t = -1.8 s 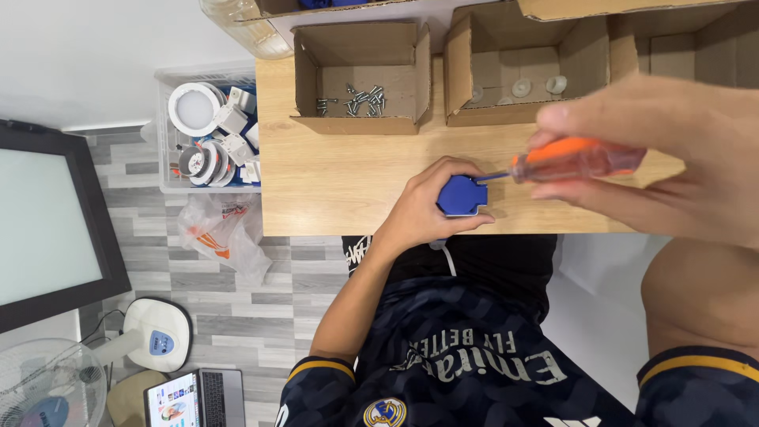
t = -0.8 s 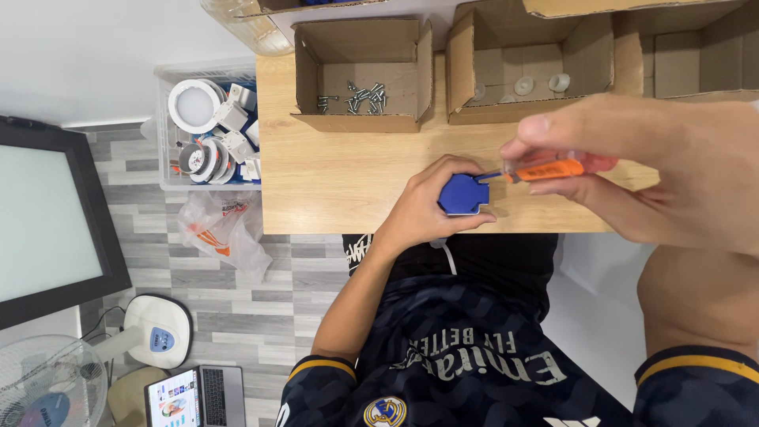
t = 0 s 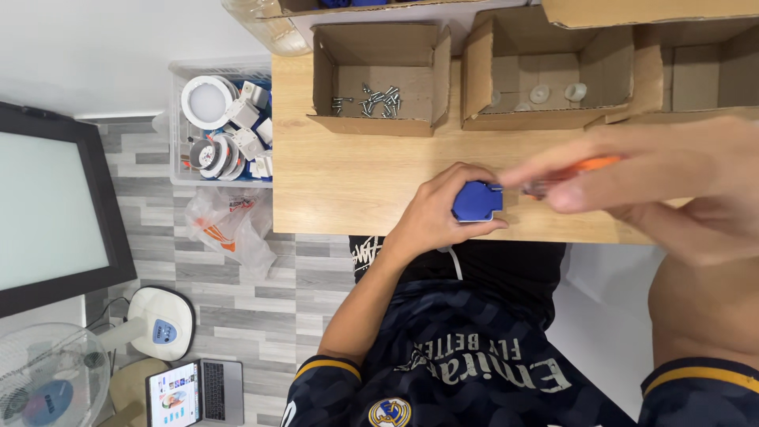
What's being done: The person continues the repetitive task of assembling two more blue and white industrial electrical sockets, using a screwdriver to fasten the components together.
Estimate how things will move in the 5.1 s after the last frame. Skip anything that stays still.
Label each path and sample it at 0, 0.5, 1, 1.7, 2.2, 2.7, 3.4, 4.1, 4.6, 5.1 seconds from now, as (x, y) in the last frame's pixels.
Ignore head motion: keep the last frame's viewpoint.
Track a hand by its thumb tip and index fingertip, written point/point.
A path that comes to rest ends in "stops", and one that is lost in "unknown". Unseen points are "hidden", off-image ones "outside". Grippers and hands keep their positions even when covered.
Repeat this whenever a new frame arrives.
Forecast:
orange-handled screwdriver: (555, 180) (550, 171) (635, 175) (484, 52) (489, 51) (616, 137) (610, 203) (597, 226) (571, 251) (448, 252)
blue and white industrial socket: (477, 202) (478, 200) (477, 195) (485, 176) (484, 177) (480, 183) stops
small silver screw: hidden hidden hidden hidden (391, 61) (414, 124) (425, 189) (432, 207) hidden hidden
left hand: (507, 232)/(494, 187) (513, 225)/(490, 182) (510, 219)/(488, 179) (522, 209)/(495, 163) (521, 212)/(498, 161) (450, 214)/(434, 181) (439, 197)/(431, 186) (436, 219)/(437, 208) (485, 287)/(492, 264) (462, 287)/(446, 224)
right hand: (621, 168)/(553, 210) (552, 193)/(555, 142) (625, 224)/(577, 159) (481, 70)/(489, 62) (480, 71)/(504, 64) (657, 153)/(670, 129) (650, 226)/(716, 204) (632, 248)/(660, 233) (533, 274)/(548, 236) (435, 263)/(435, 225)

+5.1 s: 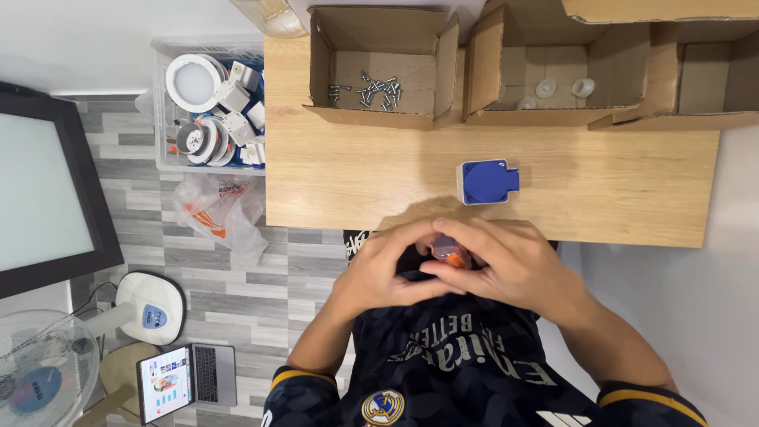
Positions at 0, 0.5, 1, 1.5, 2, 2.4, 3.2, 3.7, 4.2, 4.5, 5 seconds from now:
orange-handled screwdriver: (448, 253) (378, 249) (386, 154) (474, 155) (497, 161) hidden hidden hidden (524, 71) (544, 135) hidden
blue and white industrial socket: (486, 181) (486, 182) (495, 182) (499, 192) (494, 185) (495, 185) (503, 198) (499, 194) (495, 191) (500, 198) (496, 192)
left hand: (461, 288)/(447, 223) (420, 291)/(367, 222) (453, 190)/(335, 126) (509, 197)/(489, 111) (530, 230)/(526, 116) (552, 155)/(471, 117) (592, 201)/(596, 25) (513, 169)/(563, 205) (611, 192)/(530, 95) (472, 162)/(538, 186) (548, 223)/(485, 259)
right hand: (434, 264)/(436, 226) (456, 209)/(494, 157) (482, 204)/(491, 166) (477, 206)/(484, 166) (475, 214)/(486, 164) (481, 206)/(486, 167) (482, 208)/(480, 174) (488, 203)/(492, 180) (475, 209)/(490, 194) (482, 212)/(496, 199) (479, 212)/(482, 178)

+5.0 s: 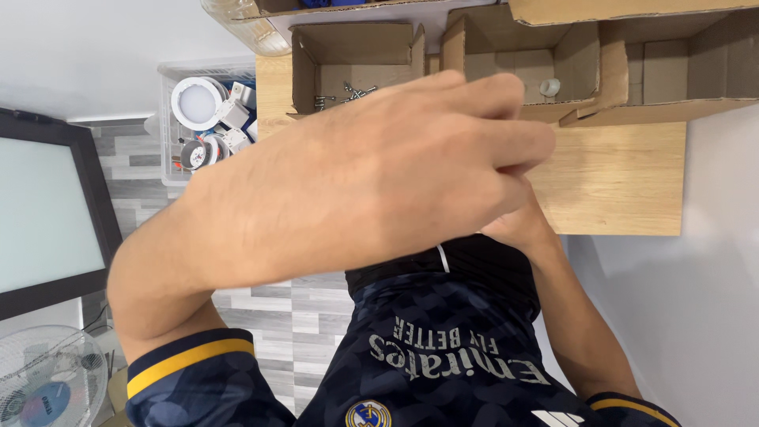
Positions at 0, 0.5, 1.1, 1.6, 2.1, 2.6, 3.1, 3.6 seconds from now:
left hand: (490, 196)/(433, 229) (481, 129)/(434, 115) (456, 174)/(460, 212) (436, 139)/(475, 139) (484, 187)/(483, 221) (540, 122)/(451, 122) (446, 149)/(460, 163) (474, 151)/(497, 99)
right hand: (464, 209)/(465, 177) (457, 208)/(463, 164) (462, 206)/(483, 209) (465, 210)/(479, 188) (458, 181)/(449, 152) (458, 205)/(468, 165) (458, 208)/(477, 186) (459, 211)/(472, 164)

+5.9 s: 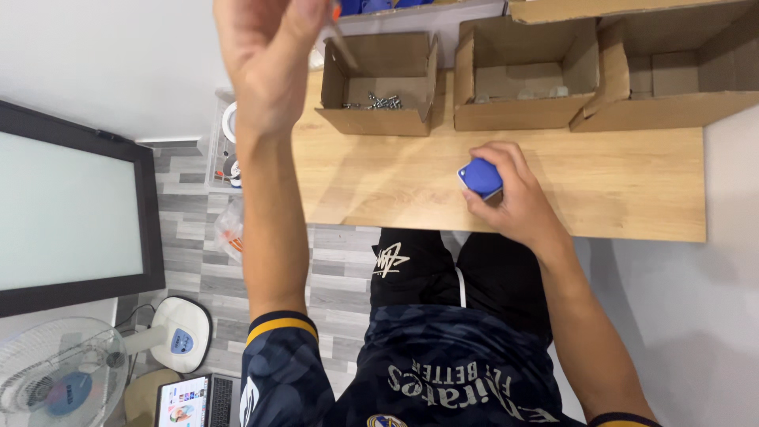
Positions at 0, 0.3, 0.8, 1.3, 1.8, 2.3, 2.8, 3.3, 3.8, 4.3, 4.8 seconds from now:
orange-handled screwdriver: (333, 17) (331, 12) (334, 38) (364, 65) (311, 79) (349, 228) (365, 282) (360, 248) (380, 240) (423, 208) (529, 201)
small silver screw: hidden hidden hidden hidden (396, 37) (493, 215) (498, 270) (492, 250) (498, 255) (480, 229) (451, 252)
left hand: outside (360, 31)/outside (361, 59)/outside (368, 78)/(368, 36) (347, 104)/(243, 78) (374, 239)/(260, 236) (378, 293)/(277, 267) (367, 262)/(285, 236) (390, 252)/(312, 218) (459, 231)/(380, 176) (542, 241)/(556, 179)
right hand: (469, 199)/(474, 161) (466, 203)/(472, 163) (461, 202)/(465, 161) (461, 201)/(466, 160) (459, 195)/(465, 154) (501, 226)/(521, 207) (496, 261)/(507, 258) (492, 252)/(502, 253) (498, 257)/(507, 261) (483, 228)/(507, 195) (578, 202)/(567, 145)

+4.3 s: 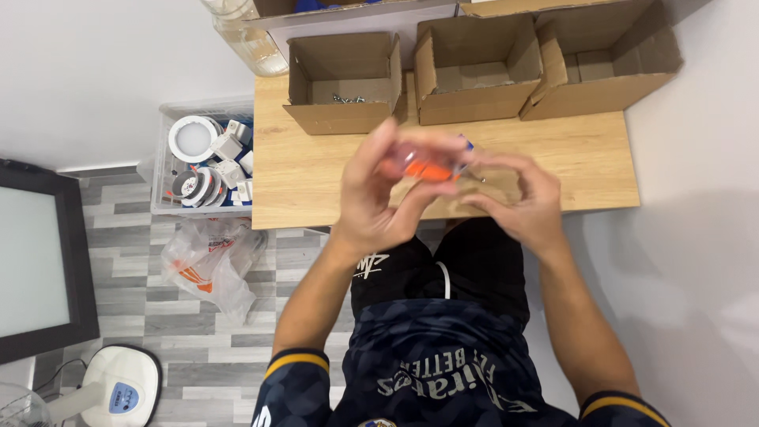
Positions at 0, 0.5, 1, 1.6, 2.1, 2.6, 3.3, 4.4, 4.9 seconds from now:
orange-handled screwdriver: (427, 167) (527, 146) (564, 87) (532, 94) (515, 83) (511, 73) (515, 86) (507, 88) (508, 83)
blue and white industrial socket: (466, 147) (466, 147) (450, 157) (450, 161) (449, 166) (452, 173) stops
small silver screw: (483, 180) (457, 208) (473, 154) (465, 158) (463, 160) (470, 166) (470, 165) (476, 163) (477, 162)
left hand: (456, 194)/(392, 128) (539, 185)/(549, 122) (483, 190)/(482, 142) (468, 180)/(473, 145) (466, 202)/(469, 144) (475, 211)/(473, 164) (478, 208)/(471, 163) stops
right hand: (466, 205)/(486, 170) (572, 137)/(559, 86) (599, 49)/(599, 28) (548, 51)/(543, 38) (537, 86)/(511, 39) (488, 74)/(521, 42) (501, 111)/(489, 49) (512, 111)/(486, 48) (488, 80)/(490, 22)

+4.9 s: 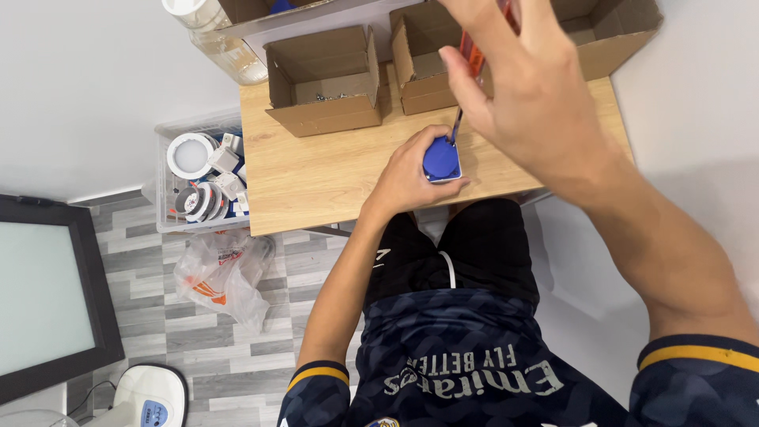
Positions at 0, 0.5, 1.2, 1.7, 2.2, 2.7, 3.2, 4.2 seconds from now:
right hand: (453, 59)/outside (469, 92)/(453, 37) (484, 88)/(448, 37) (436, 89)/(464, 28) (482, 86)/(464, 49) (454, 91)/(439, 23) (436, 112)/(457, 16) (463, 88)/(456, 24)

